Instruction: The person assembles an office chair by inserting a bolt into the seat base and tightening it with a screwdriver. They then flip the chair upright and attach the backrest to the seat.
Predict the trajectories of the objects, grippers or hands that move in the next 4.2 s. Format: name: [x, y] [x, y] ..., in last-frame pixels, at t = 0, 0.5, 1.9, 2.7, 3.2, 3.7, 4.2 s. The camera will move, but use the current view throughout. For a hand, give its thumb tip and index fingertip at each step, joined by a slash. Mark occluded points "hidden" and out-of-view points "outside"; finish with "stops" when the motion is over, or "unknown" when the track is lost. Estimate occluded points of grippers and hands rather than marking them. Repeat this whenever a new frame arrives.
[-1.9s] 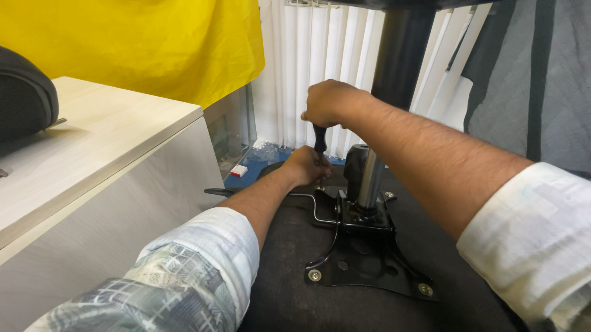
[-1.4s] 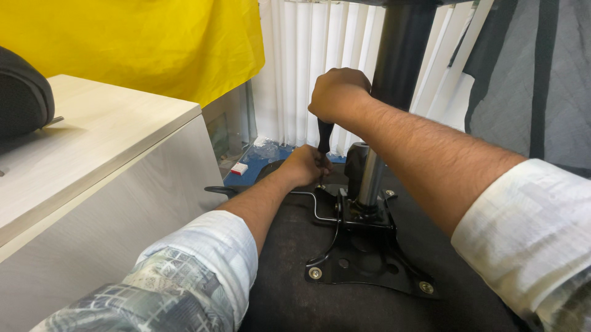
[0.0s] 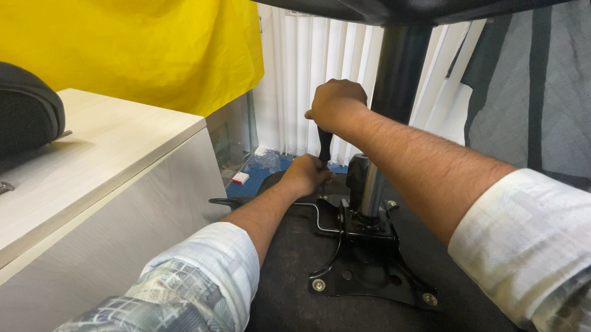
right hand: [308, 116]/[334, 113] [308, 120]/[326, 111] [313, 123]/[334, 123] [321, 118]/[338, 113] [318, 134]/[330, 123] [307, 130]/[327, 123] [307, 125]/[341, 116]

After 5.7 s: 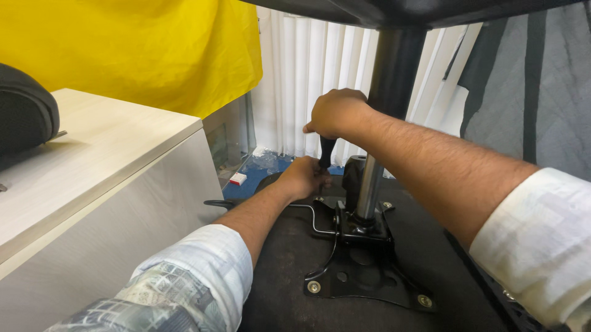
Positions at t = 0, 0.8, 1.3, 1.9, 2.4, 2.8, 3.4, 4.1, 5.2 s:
right hand: [307, 131]/[333, 124] [312, 131]/[325, 114] [311, 131]/[333, 126] [316, 127]/[340, 116] [317, 129]/[333, 122] [329, 122]/[330, 120] [314, 131]/[330, 122] [312, 130]/[335, 124] [330, 124]/[338, 128]

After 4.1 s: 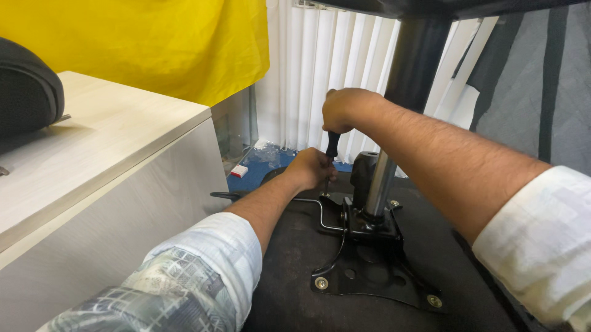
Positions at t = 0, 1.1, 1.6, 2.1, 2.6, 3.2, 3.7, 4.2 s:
right hand: [319, 124]/[342, 118] [338, 119]/[346, 123] [341, 128]/[342, 121] [333, 125]/[346, 123] [326, 125]/[335, 116] [328, 119]/[346, 120] [331, 122]/[345, 123] [330, 116]/[333, 113]

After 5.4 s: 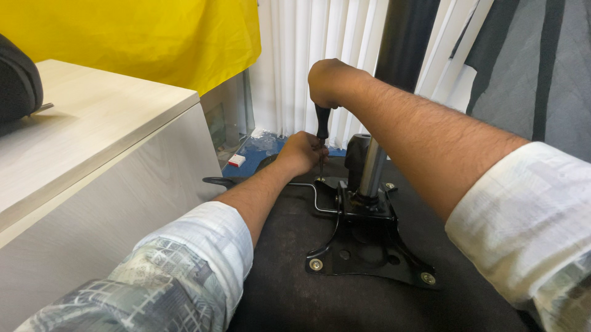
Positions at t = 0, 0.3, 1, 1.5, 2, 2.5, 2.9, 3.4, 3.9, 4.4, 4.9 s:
right hand: [335, 100]/[335, 101] [321, 100]/[334, 101] [337, 93]/[336, 94] [318, 94]/[337, 93] [324, 97]/[335, 98] [337, 100]/[335, 90] [330, 97]/[332, 80] [329, 94]/[331, 81] [329, 95]/[330, 86] [332, 96]/[334, 91] [330, 107]/[332, 107]

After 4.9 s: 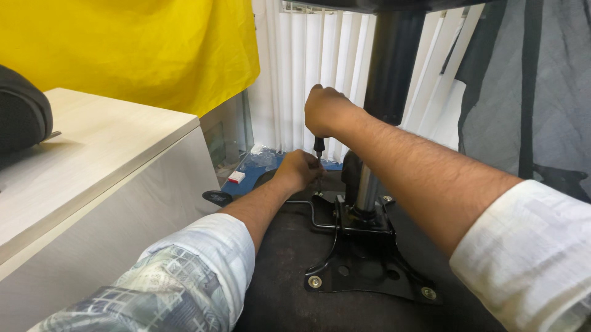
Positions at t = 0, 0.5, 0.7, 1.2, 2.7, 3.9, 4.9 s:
right hand: [328, 124]/[330, 124] [334, 119]/[336, 122] [336, 117]/[339, 123] [319, 121]/[334, 120] [324, 114]/[337, 111] [312, 114]/[334, 104] [307, 114]/[332, 112]

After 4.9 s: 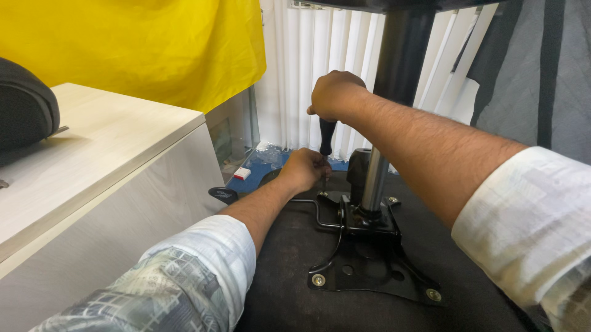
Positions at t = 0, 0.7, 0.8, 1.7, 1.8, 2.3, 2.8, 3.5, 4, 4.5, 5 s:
black-handled screwdriver: [326, 141] [328, 141] [329, 141] [321, 123] [322, 117] [379, 140] [428, 191] [242, 181] [133, 171] [107, 156] [72, 151]
left hand: [328, 171]/[326, 169] [333, 174]/[326, 170] [332, 175]/[327, 170] [314, 183]/[317, 183] [315, 182]/[319, 183] [312, 193]/[318, 194] [331, 174]/[329, 172] [235, 177]/[265, 192] [104, 152]/[162, 166] [113, 153]/[140, 152] [58, 166]/[119, 149]
right hand: [311, 112]/[336, 110] [317, 113]/[338, 107] [317, 112]/[338, 107] [313, 111]/[331, 90] [320, 103]/[334, 82] [402, 120]/[408, 106] [483, 164]/[477, 175] [262, 196]/[267, 175] [135, 197]/[135, 150] [145, 199]/[132, 149] [283, 188]/[282, 161]

